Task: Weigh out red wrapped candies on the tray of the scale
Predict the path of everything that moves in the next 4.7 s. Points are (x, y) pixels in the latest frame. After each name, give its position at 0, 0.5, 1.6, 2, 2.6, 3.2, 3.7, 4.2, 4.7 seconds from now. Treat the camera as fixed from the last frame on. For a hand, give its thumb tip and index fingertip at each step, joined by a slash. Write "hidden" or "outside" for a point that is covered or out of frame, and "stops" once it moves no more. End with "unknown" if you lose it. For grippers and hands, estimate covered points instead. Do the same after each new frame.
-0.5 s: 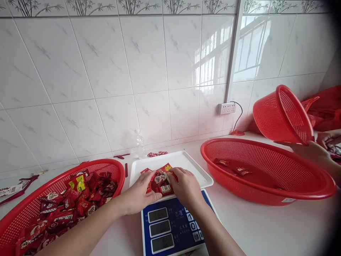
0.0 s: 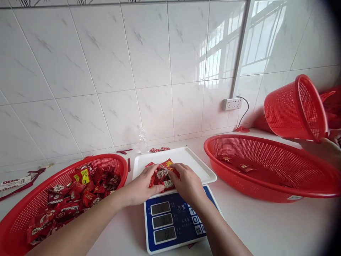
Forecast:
left hand: (165, 185)/(158, 163) (157, 183)/(154, 164) (126, 153)/(131, 156) (84, 205)/(85, 200) (97, 207)/(97, 201) (98, 210)/(100, 202) (100, 201)/(99, 200) unknown

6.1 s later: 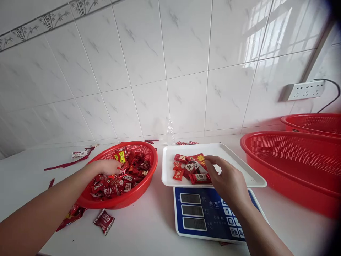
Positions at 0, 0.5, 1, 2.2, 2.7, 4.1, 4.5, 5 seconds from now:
red candy packet with gold print: hidden hidden hidden (145, 156) (160, 167) (184, 171) stops
left hand: (123, 174)/(118, 175) (141, 174)/(141, 169) (147, 177)/(147, 173) (147, 162)/(146, 159) (162, 171)/(161, 167) (186, 204)/(185, 183) (184, 202)/(183, 183) (183, 198)/(183, 182)
right hand: (207, 161)/(203, 161) (206, 162)/(203, 161) (204, 162)/(201, 161) (204, 162)/(201, 161) (216, 160)/(211, 156) (207, 178)/(201, 161) (212, 184)/(207, 172) (205, 184)/(197, 175)

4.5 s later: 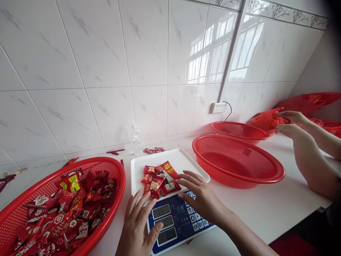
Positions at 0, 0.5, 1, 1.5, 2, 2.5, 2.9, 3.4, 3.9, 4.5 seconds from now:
red candy packet with gold print: (155, 186) (155, 186) (155, 186) (155, 186) (155, 186) (155, 186) (152, 191) (174, 190) (214, 152) hidden
red candy packet with white label: (170, 187) (168, 188) (208, 157) hidden hidden hidden hidden hidden hidden hidden
left hand: (158, 221)/(155, 200) (157, 218)/(156, 201) (157, 218)/(155, 199) (158, 220)/(155, 200) (158, 219)/(156, 199) (156, 219)/(154, 199) (145, 210)/(146, 196) (145, 212)/(149, 200) (145, 212)/(149, 200) (142, 209)/(145, 199)
right hand: (179, 193)/(174, 182) (174, 194)/(166, 188) (208, 160)/(205, 155) (196, 163)/(194, 159) (182, 168)/(177, 163) (202, 162)/(200, 155) (152, 211)/(145, 188) (168, 198)/(167, 190) (210, 154)/(210, 151) (157, 195)/(151, 172)

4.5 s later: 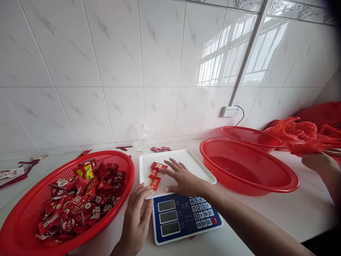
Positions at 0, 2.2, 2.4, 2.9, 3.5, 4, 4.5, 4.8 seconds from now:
handful of red wrapped candies: hidden hidden hidden hidden hidden (114, 175) (141, 162) (168, 175)
left hand: (150, 199)/(154, 190) (154, 204)/(157, 197) (150, 209)/(152, 196) (118, 190)/(120, 182) (125, 187)/(124, 184) (122, 182)/(120, 181) (144, 166)/(141, 166) (170, 177)/(169, 177)

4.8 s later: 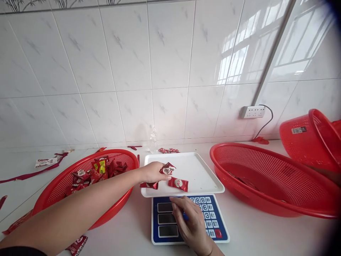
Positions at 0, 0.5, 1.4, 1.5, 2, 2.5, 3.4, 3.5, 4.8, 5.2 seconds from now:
handful of red wrapped candies: (167, 176) (171, 181) (167, 182) (167, 182) (170, 184) stops
few red wrapped candies: hidden hidden hidden hidden hidden hidden (128, 175) (130, 176) (162, 169) (159, 168)
left hand: (171, 178)/(170, 178) (164, 181)/(164, 173) (165, 185)/(166, 176) (165, 184)/(166, 176) (131, 164)/(130, 164) (122, 192)/(124, 185) (129, 178)/(130, 173) (131, 179)/(131, 174) (168, 178)/(168, 170) (165, 176)/(165, 165)
right hand: (176, 204)/(169, 201) (177, 199)/(172, 195) (175, 193)/(173, 184) (175, 193)/(173, 184) (174, 198)/(172, 191) (174, 199)/(172, 193) (174, 200)/(170, 196) (175, 200)/(171, 196) (179, 200)/(172, 196) (179, 200)/(172, 196)

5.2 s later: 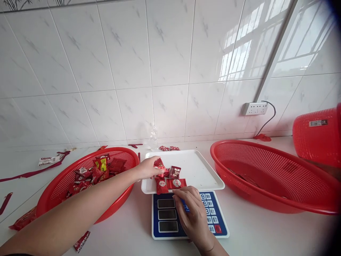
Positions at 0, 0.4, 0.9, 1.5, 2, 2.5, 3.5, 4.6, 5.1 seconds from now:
few red wrapped candies: (159, 166) (163, 167) (162, 173) (167, 176) (165, 175) (165, 175) (165, 175) hidden hidden
left hand: (165, 173)/(165, 162) (169, 168)/(168, 161) (162, 170)/(163, 163) (170, 182)/(170, 168) (165, 169)/(165, 159) (121, 189)/(123, 184) (153, 183)/(153, 184) unknown
right hand: (178, 196)/(171, 192) (178, 196)/(172, 193) (174, 196)/(169, 193) (175, 196)/(169, 193) (176, 196)/(171, 193) (175, 200)/(170, 195) (176, 198)/(170, 195) (130, 181)/(123, 178) (124, 183)/(128, 180)

